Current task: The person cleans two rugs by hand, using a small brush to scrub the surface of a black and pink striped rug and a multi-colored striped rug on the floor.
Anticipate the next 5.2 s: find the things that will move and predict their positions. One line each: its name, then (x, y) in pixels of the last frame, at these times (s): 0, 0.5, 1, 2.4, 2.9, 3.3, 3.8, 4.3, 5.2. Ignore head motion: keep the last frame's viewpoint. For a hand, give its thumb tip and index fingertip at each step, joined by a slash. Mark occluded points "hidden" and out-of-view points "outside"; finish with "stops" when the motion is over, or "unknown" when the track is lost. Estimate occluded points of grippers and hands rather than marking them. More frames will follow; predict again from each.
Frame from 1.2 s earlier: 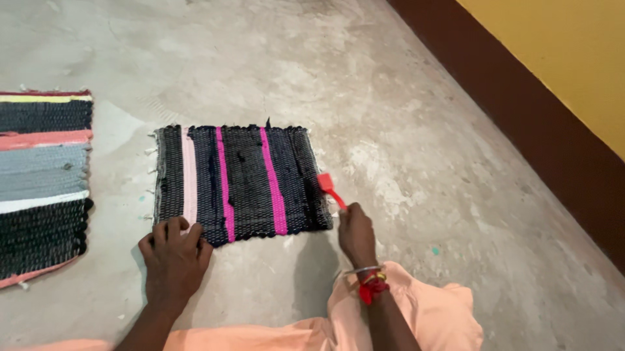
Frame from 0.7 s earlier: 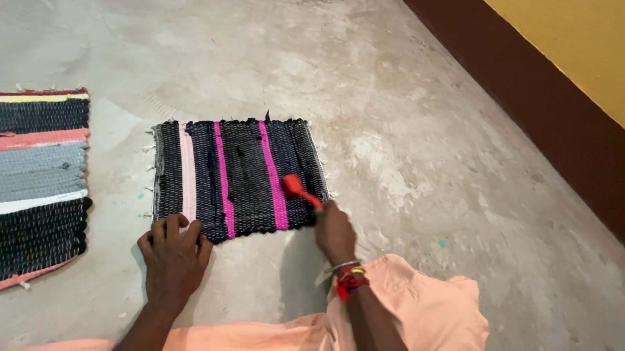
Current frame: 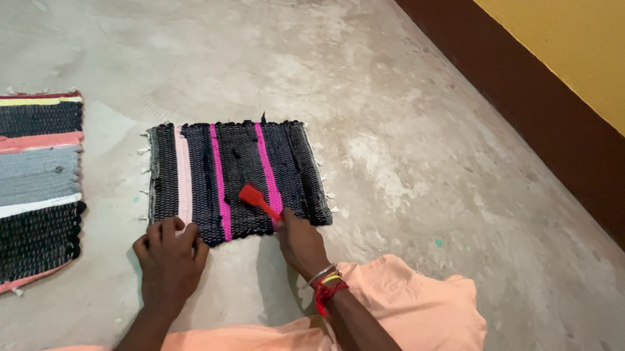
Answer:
small red brush: (256, 199) (315, 191) (269, 197) (257, 208) (321, 196) (268, 207) (303, 195) (322, 200) (318, 207)
right hand: (279, 224)/(283, 222) (333, 214)/(336, 213) (285, 223)/(284, 210) (283, 223)/(283, 221) (333, 211)/(335, 210) (294, 223)/(292, 219) (319, 213)/(321, 214) (337, 214)/(340, 216) (338, 220)/(340, 220)

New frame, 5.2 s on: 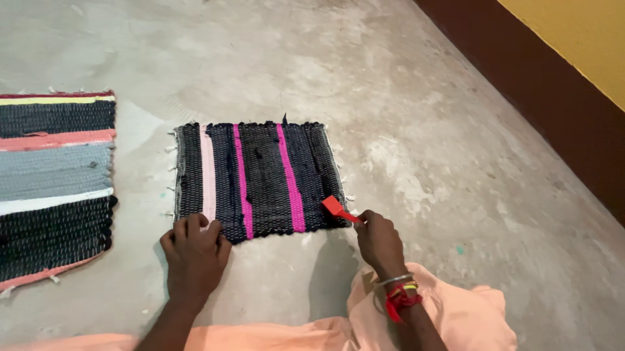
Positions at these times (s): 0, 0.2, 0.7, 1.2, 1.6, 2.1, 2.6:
small red brush: (338, 209) (307, 206) (337, 207) (290, 218) (324, 206) (330, 216) (289, 224)
right hand: (358, 223)/(359, 222) (332, 220)/(330, 218) (356, 221)/(358, 221) (316, 230)/(316, 228) (345, 223)/(344, 221) (355, 230)/(356, 229) (317, 234)/(318, 236)

